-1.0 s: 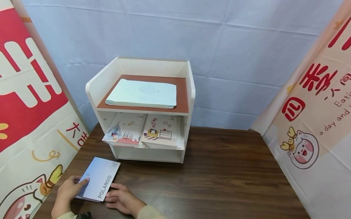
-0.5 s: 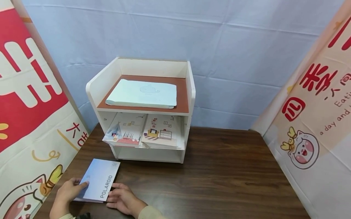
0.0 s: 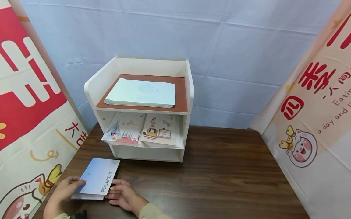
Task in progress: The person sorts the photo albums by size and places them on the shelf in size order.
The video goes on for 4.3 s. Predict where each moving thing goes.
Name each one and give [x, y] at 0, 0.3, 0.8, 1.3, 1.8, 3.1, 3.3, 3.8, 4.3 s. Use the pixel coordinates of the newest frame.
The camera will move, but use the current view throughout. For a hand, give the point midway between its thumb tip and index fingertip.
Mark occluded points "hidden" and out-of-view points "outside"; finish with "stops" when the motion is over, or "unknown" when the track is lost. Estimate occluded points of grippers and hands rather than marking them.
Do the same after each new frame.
blue Polaroid photo album: [98, 178] [97, 176] [101, 177] [105, 177] [111, 176] [128, 170] [133, 170] [140, 168] [149, 168]
right hand: [115, 185] [115, 185] [115, 189] [120, 189] [127, 188] [145, 183] [148, 183] [157, 182] [164, 182]

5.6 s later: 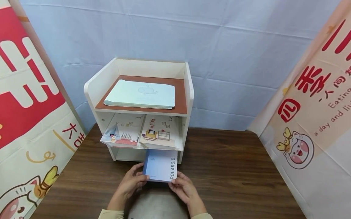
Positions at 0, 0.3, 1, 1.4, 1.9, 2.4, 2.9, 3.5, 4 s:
blue Polaroid photo album: [161, 164] [162, 163] [163, 161] [164, 161] [165, 160] stops
left hand: [151, 170] [152, 168] [153, 166] [154, 165] [155, 163] [156, 159] [157, 160] [157, 161] [157, 163]
right hand: [176, 176] [177, 174] [177, 170] [178, 170] [179, 168] [180, 165] stops

